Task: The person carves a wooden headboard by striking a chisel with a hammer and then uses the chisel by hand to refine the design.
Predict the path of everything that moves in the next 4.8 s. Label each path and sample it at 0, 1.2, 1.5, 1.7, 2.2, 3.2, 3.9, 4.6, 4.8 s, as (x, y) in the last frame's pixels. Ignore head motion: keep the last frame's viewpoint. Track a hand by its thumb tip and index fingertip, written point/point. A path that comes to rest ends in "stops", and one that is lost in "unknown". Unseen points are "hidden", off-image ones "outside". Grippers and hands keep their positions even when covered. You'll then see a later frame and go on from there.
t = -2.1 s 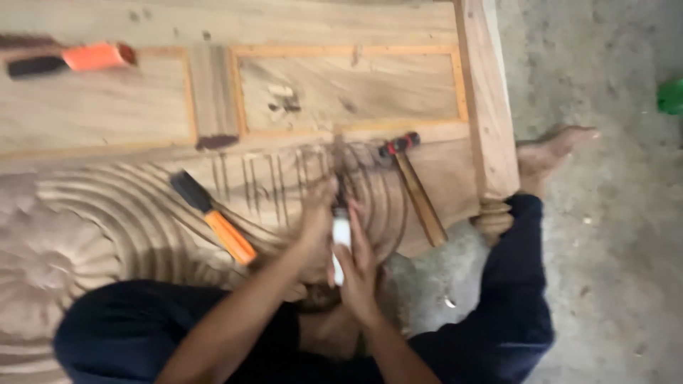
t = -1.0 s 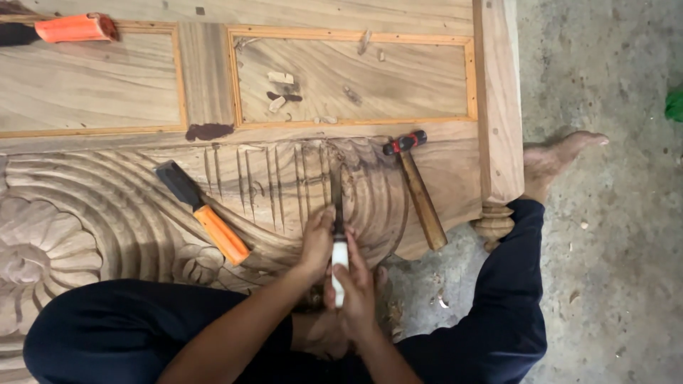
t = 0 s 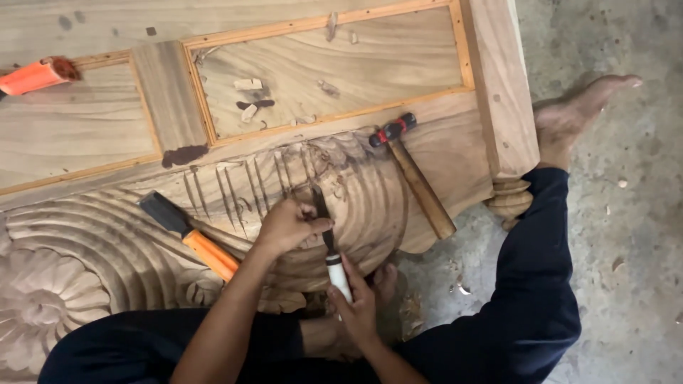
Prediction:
white-handled chisel: (332, 254) (330, 248) (323, 228) (324, 229) (337, 245) (335, 241) (328, 214) (332, 238) (332, 233)
left hand: (332, 230)/(323, 227) (327, 216)/(323, 220) (318, 194)/(314, 205) (318, 201)/(318, 204) (323, 207)/(326, 208) (325, 205)/(336, 209) (314, 182)/(329, 187) (318, 202)/(327, 196) (316, 197)/(331, 199)
right hand: (330, 288)/(342, 255) (330, 283)/(340, 250) (320, 264)/(331, 229) (321, 272)/(338, 240) (346, 272)/(347, 242) (339, 267)/(342, 237) (334, 238)/(336, 208) (336, 262)/(338, 230) (336, 257)/(340, 228)

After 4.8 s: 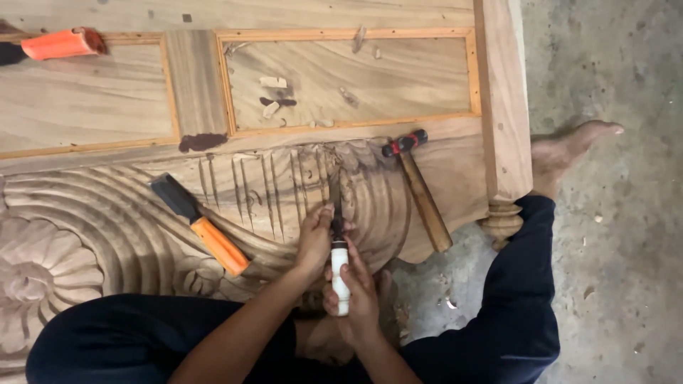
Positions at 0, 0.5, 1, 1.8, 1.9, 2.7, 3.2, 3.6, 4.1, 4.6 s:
white-handled chisel: (338, 243) (338, 240) (336, 235) (317, 207) (332, 227) (338, 265) (342, 258) (330, 242) (335, 243) (334, 253)
left hand: (325, 207)/(339, 210) (325, 202)/(337, 200) (324, 200)/(332, 196) (304, 180)/(318, 185) (324, 190)/(333, 193) (327, 223)/(326, 223) (324, 216)/(319, 208) (319, 199)/(316, 195) (319, 198)/(318, 199) (323, 202)/(316, 203)
right hand: (344, 266)/(347, 239) (345, 263)/(346, 234) (347, 298)/(360, 263) (361, 269)/(359, 249) (342, 277)/(355, 251) (354, 285)/(340, 263) (363, 277)/(354, 271) (349, 262)/(336, 253) (357, 262)/(341, 249) (350, 274)/(335, 249)

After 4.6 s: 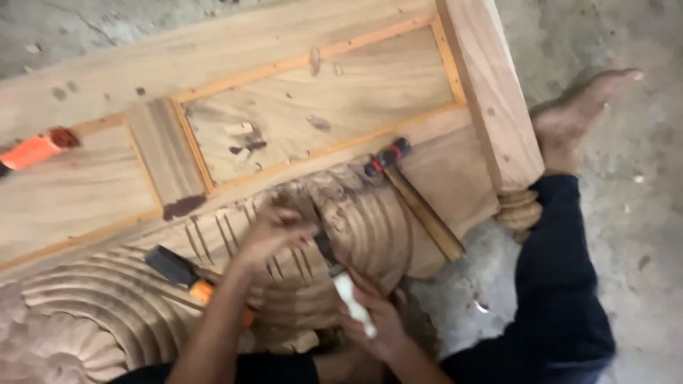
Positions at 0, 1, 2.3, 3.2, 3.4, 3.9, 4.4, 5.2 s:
white-handled chisel: (337, 271) (349, 267) (348, 264) (353, 274) (349, 267) (352, 266) (318, 273) (340, 275)
left hand: (314, 223)/(310, 224) (323, 226)/(320, 228) (320, 220)/(319, 224) (330, 231)/(324, 234) (327, 226)/(321, 231) (324, 227)/(322, 228) (291, 222)/(294, 218) (314, 224)/(310, 233)
right hand: (358, 290)/(342, 265) (374, 284)/(359, 273) (371, 280)/(354, 272) (375, 289)/(359, 281) (372, 283)/(356, 271) (377, 278)/(356, 266) (333, 301)/(322, 264) (356, 291)/(342, 266)

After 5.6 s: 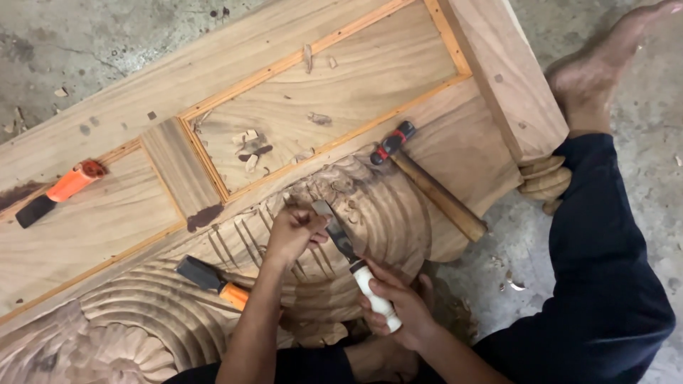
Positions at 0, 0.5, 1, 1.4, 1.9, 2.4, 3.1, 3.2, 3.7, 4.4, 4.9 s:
white-handled chisel: (356, 265) (354, 268) (366, 271) (356, 260) (354, 253) (321, 228) (352, 267) (349, 262) stops
left hand: (328, 218)/(325, 228) (323, 218)/(325, 221) (333, 228)/(331, 232) (324, 217)/(324, 221) (322, 212)/(321, 219) (276, 190)/(283, 195) (338, 231)/(333, 238) (335, 226)/(333, 230) (335, 223)/(332, 225) (333, 220)/(328, 228) (334, 218)/(331, 222)
right hand: (373, 283)/(360, 257) (371, 287)/(364, 263) (388, 284)/(369, 262) (375, 274)/(360, 255) (373, 267)/(357, 253) (336, 246)/(323, 220) (356, 306)/(360, 264) (353, 294)/(358, 255) (355, 295)/(357, 255) (353, 295)/(357, 257) (353, 293)/(358, 251)

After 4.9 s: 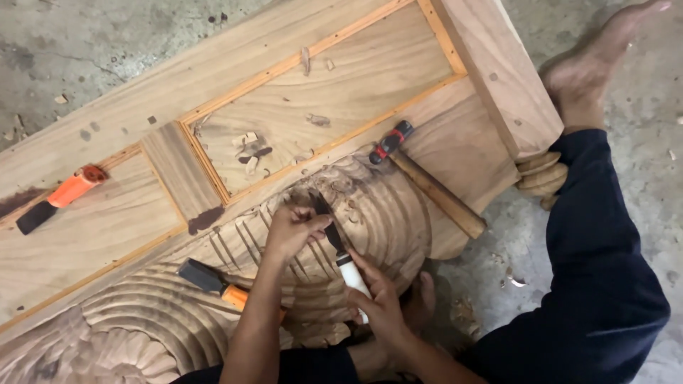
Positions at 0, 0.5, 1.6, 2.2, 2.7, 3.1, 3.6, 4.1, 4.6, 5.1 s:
white-handled chisel: (343, 257) (321, 217) (338, 245) (337, 248) (358, 251) (356, 249) (354, 242) (354, 231) (368, 231) (361, 229)
left hand: (328, 218)/(325, 222) (306, 193)/(307, 204) (326, 205)/(323, 213) (323, 206)/(319, 219) (348, 221)/(345, 227) (354, 221)/(345, 234) (349, 209)/(338, 199) (349, 197)/(349, 214) (353, 196)/(365, 194) (343, 184)/(351, 180)
right hand: (347, 290)/(352, 250) (332, 262)/(338, 224) (342, 278)/(348, 239) (360, 273)/(366, 243) (366, 275)/(364, 257) (366, 276)/(368, 245) (358, 268)/(365, 235) (361, 257)/(364, 224) (367, 262)/(376, 225) (368, 257)/(372, 222)

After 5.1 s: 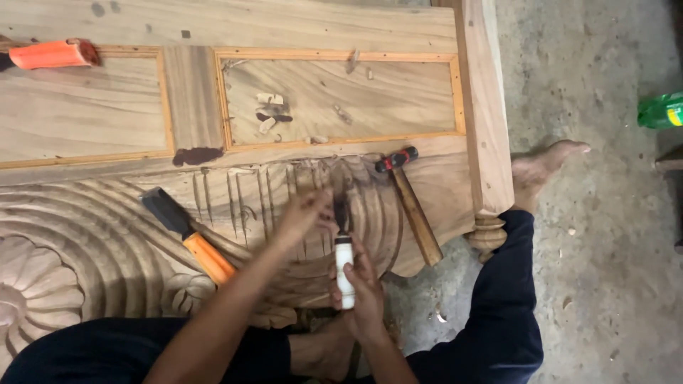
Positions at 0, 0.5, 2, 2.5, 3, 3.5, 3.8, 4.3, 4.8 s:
white-handled chisel: (343, 238) (332, 241) (322, 230) (326, 258) (330, 243) (312, 233) (306, 235) (312, 259) (315, 256)
left hand: (330, 193)/(331, 192) (322, 206)/(334, 213) (310, 195)/(323, 206) (316, 218)/(309, 221) (318, 210)/(311, 216) (300, 196)/(296, 206) (284, 177)/(286, 182) (313, 223)/(300, 228) (312, 208)/(303, 211)
right hand: (347, 264)/(351, 235) (335, 263)/(342, 233) (325, 252)/(330, 216) (345, 279)/(331, 261) (352, 262)/(343, 274) (333, 255)/(319, 253) (307, 268)/(309, 231) (306, 288)/(322, 257) (311, 292)/(322, 260)

